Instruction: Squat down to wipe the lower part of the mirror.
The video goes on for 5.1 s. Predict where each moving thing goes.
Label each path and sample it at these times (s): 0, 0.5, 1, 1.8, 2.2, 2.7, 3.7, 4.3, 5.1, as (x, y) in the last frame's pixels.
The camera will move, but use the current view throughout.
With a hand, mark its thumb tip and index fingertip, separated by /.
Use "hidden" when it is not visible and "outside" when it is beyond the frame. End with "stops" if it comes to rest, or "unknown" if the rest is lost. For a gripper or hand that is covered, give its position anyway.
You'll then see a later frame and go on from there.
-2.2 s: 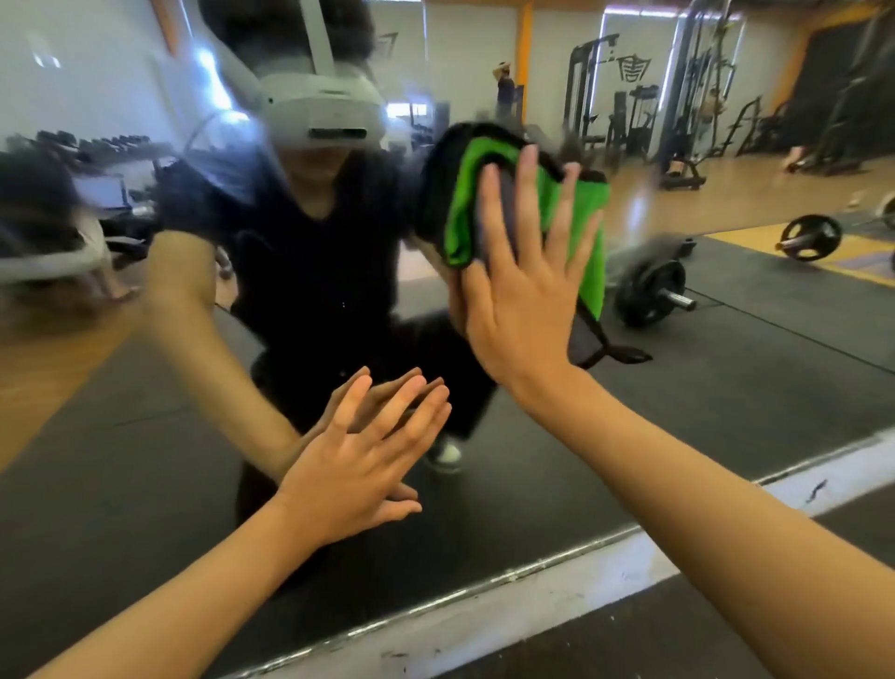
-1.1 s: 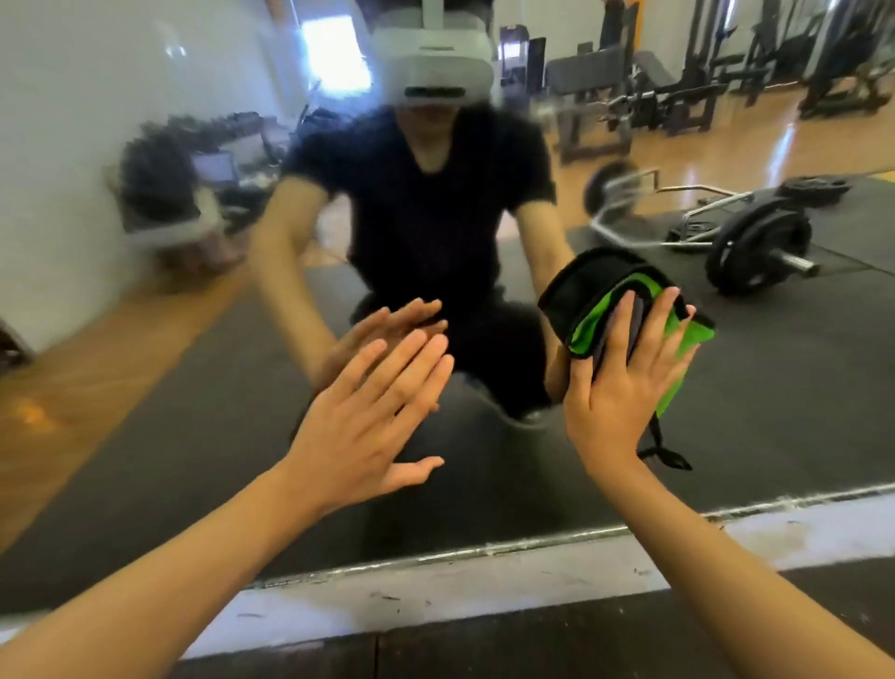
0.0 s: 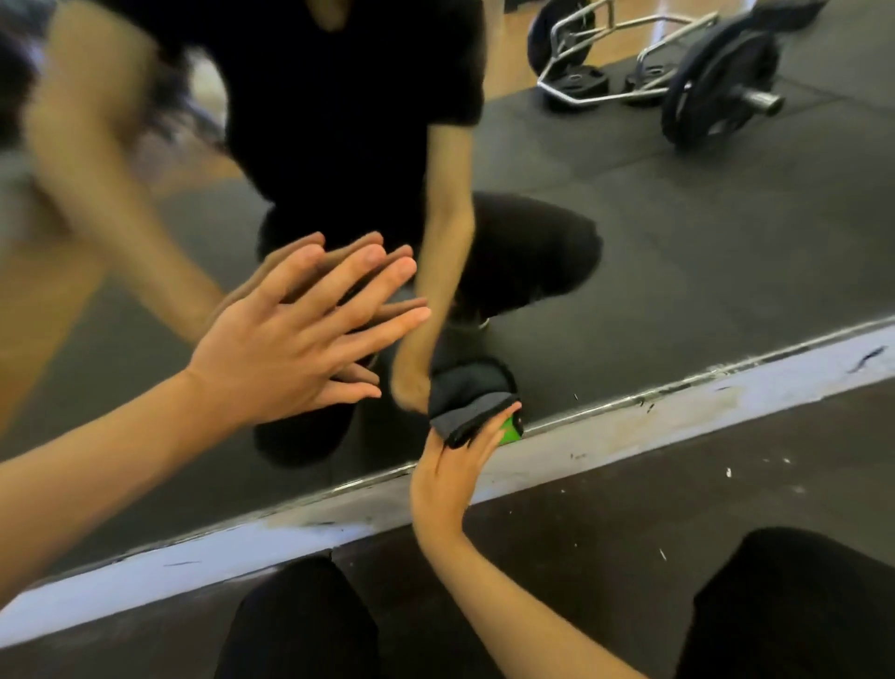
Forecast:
green and gray cleaning cloth: (478, 417) (501, 420) (488, 413) (591, 280) (634, 368) (574, 378) (572, 310) (444, 107) (455, 45)
left hand: (378, 346)/(411, 275) (382, 360)/(409, 282) (381, 352)/(403, 273) (385, 338)/(366, 219) (384, 354)/(365, 242) (384, 354)/(365, 242) (374, 324)/(335, 205) (371, 324)/(314, 201) (369, 321)/(320, 200)
right hand: (440, 413)/(521, 397) (458, 415)/(507, 405) (438, 418)/(516, 394) (520, 278)/(632, 240) (598, 361)/(637, 361) (530, 367)/(574, 363) (517, 329)/(532, 262) (359, 141)/(331, 2) (389, 121)/outside

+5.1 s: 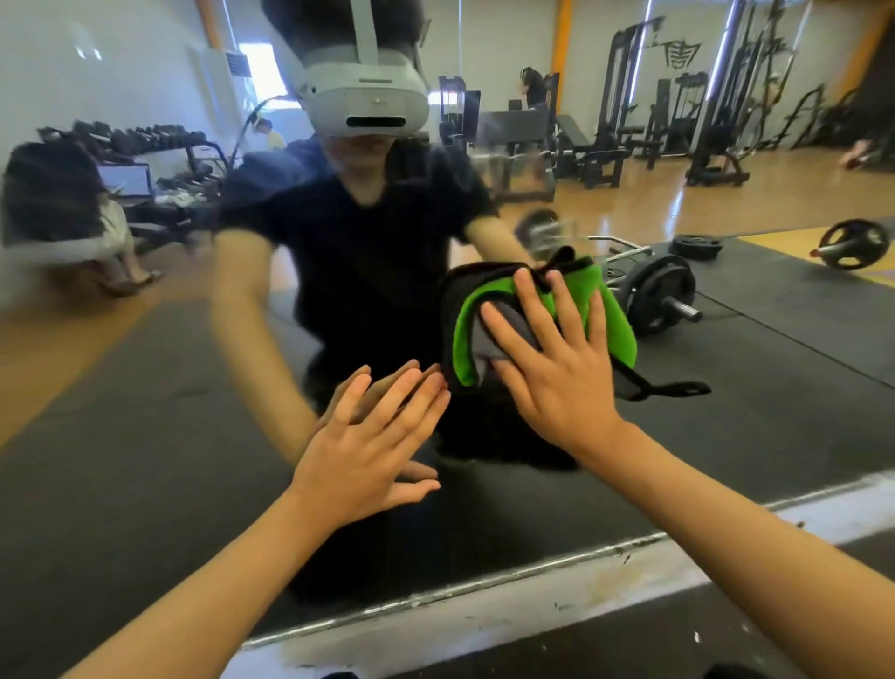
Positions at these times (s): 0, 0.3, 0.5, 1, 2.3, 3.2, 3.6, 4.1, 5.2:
green and gray cleaning cloth: (543, 325) (448, 244) (597, 247) (615, 215) (584, 225) (448, 230) (583, 207) (625, 243) (722, 250)
left hand: (433, 457)/(433, 377) (437, 460)/(436, 381) (438, 460)/(438, 380) (434, 458)/(438, 383) (430, 459)/(437, 384) (425, 460)/(439, 384) (422, 465)/(437, 390) (423, 458)/(434, 383) (533, 386)/(533, 286)
right hand: (493, 346)/(485, 291) (402, 268)/(385, 198) (534, 268)/(545, 195) (556, 223)/(576, 146) (520, 252)/(521, 180) (385, 255)/(390, 180) (511, 188)/(571, 142) (551, 277)/(564, 207) (655, 239)/(680, 184)

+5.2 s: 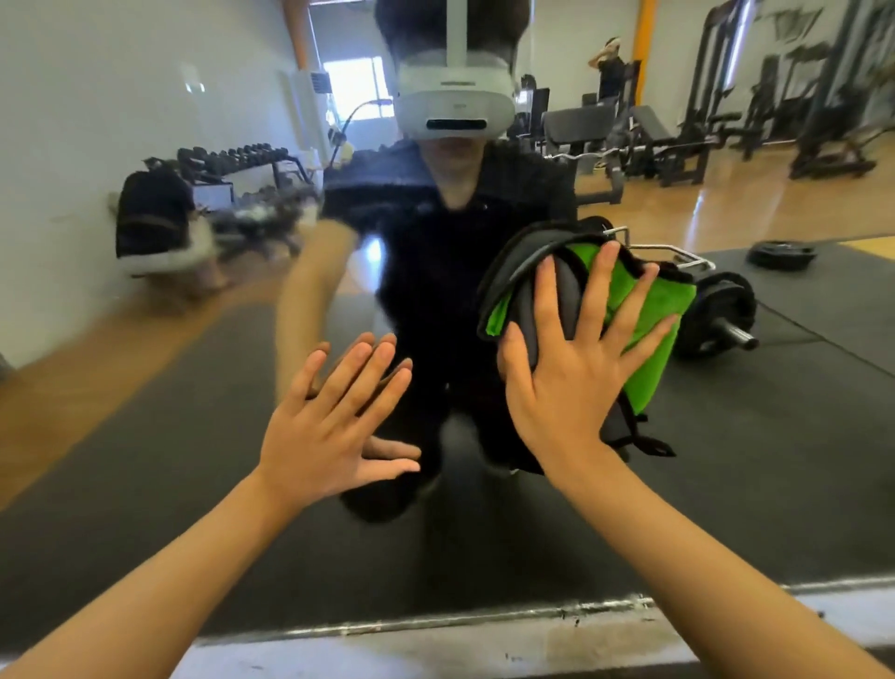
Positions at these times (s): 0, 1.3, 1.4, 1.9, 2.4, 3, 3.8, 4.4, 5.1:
green and gray cleaning cloth: (590, 325) (457, 249) (473, 258) (568, 504) (543, 412) (538, 515) (510, 459) (520, 425) (514, 480)
left hand: (419, 444)/(395, 352) (416, 435)/(399, 352) (416, 435)/(402, 354) (408, 458)/(412, 373) stops
right hand: (515, 310)/(546, 251) (392, 269)/(382, 195) (402, 289)/(383, 225) (525, 498)/(537, 462) (489, 419)/(504, 371) (491, 511)/(490, 478) (451, 462)/(473, 413) (460, 432)/(485, 383) (462, 478)/(478, 439)

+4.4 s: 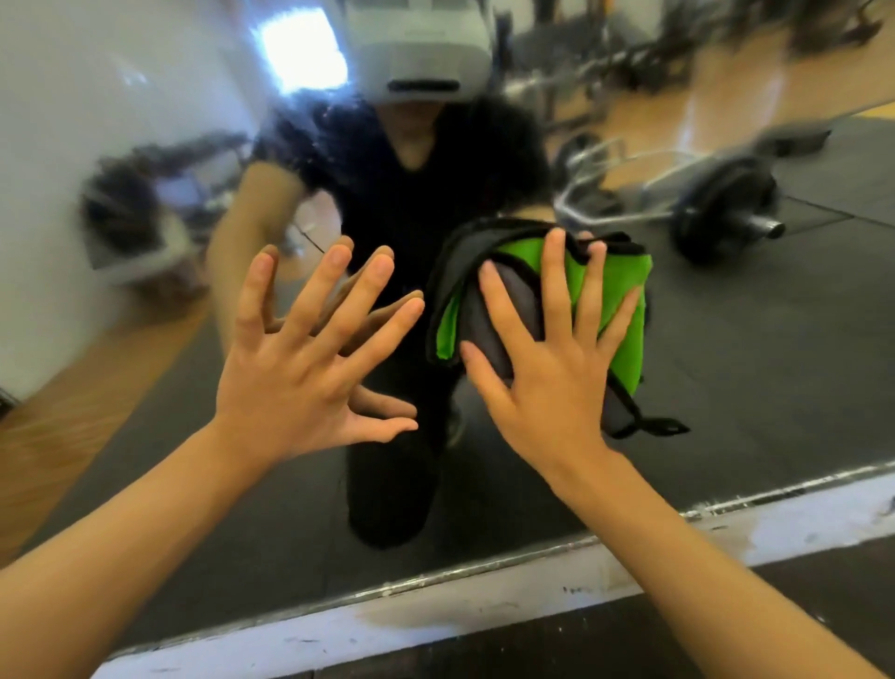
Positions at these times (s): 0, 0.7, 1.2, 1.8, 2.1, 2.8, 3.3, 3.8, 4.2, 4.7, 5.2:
green and gray cleaning cloth: (545, 316) (548, 390) (511, 439) (648, 429) (626, 471) (620, 489) (630, 510) (626, 510) (682, 476) (647, 457) (722, 275)
left hand: (418, 396)/(401, 278) (415, 393)/(395, 279) (415, 394)/(394, 278) (415, 396)/(396, 279) (420, 399)/(412, 295) (491, 439)/(529, 365) (490, 432)/(526, 357) (486, 435)/(515, 356) (496, 439)/(536, 366) (496, 434)/(536, 362) (492, 402)/(527, 338)
right hand: (472, 341)/(492, 270) (484, 402)/(495, 349) (456, 451)/(455, 411) (586, 435)/(621, 393) (574, 471)/(612, 435) (572, 474)/(625, 461) (589, 487)/(668, 496) (591, 490)/(649, 490) (624, 462)/(709, 451) (585, 452)/(615, 409) (628, 293)/(669, 213)

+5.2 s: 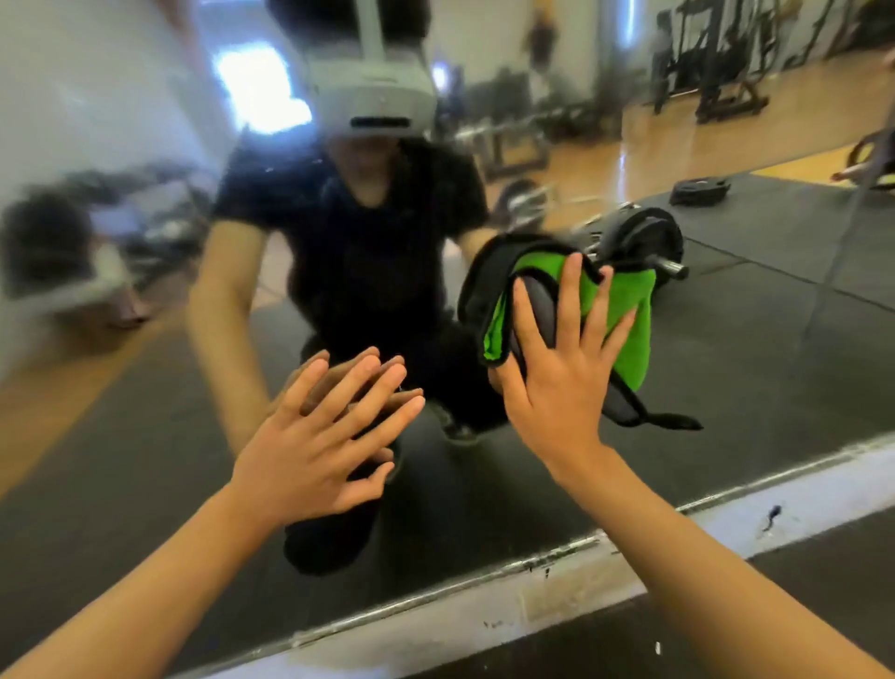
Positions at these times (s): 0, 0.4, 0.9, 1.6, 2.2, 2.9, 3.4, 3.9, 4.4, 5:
green and gray cleaning cloth: (571, 325) (472, 213) (437, 214) (318, 173) (441, 112) (711, 23) (684, 34) (613, 298) (628, 298) (619, 305)
left hand: (387, 441)/(411, 381) (378, 414)/(386, 356) (379, 421)/(381, 358) (390, 416)/(392, 354) (397, 420)/(389, 355) (396, 419)/(387, 353) (396, 417)/(389, 351) (393, 415)/(387, 348) (483, 418)/(473, 343) (487, 417)/(478, 345)
right hand: (501, 339)/(523, 272) (399, 262)/(378, 182) (371, 258)/(345, 174) (261, 237)/(203, 159) (379, 166)/(340, 79) (627, 25)/outside (589, 53)/outside (546, 298)/(574, 240) (567, 315)/(579, 257) (569, 334)/(573, 277)

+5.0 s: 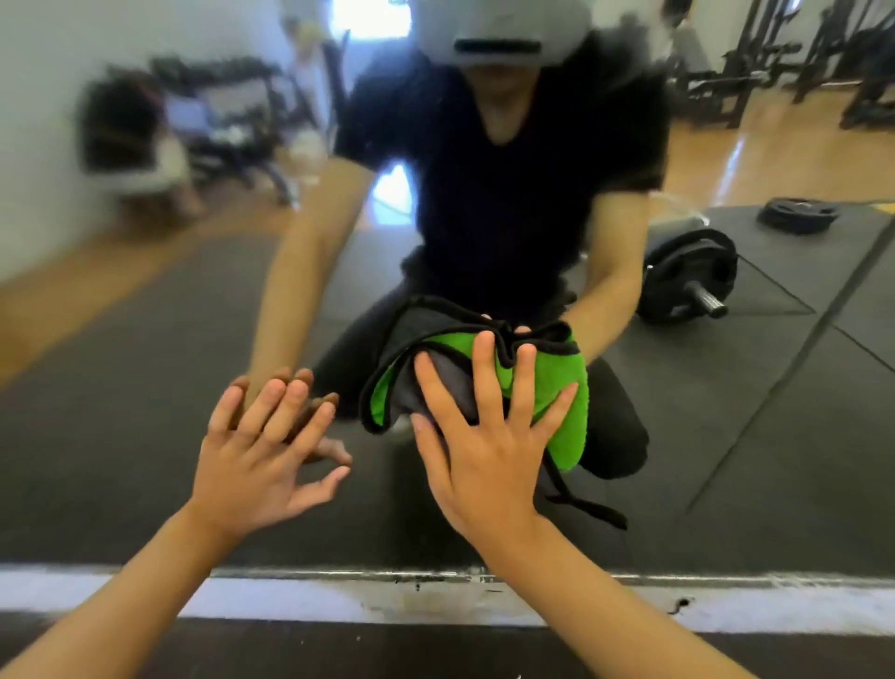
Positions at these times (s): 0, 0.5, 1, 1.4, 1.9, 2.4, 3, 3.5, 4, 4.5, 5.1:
green and gray cleaning cloth: (478, 389) (533, 342) (340, 258) (397, 248) (535, 236) (728, 207) (590, 134) (731, 246) (750, 254) (643, 296) (537, 418)
left hand: (345, 450)/(328, 387) (335, 442)/(331, 386) (342, 437)/(332, 382) (343, 430)/(330, 375) stops
right hand: (421, 403)/(430, 348) (468, 361)/(465, 295) (291, 302)/(245, 229) (327, 276)/(315, 177) (450, 265)/(452, 164) (612, 213)/(671, 94) (483, 166)/(490, 45) (625, 248)/(654, 148) (651, 263)/(693, 172) (566, 313)/(544, 250) (482, 425)/(442, 389)

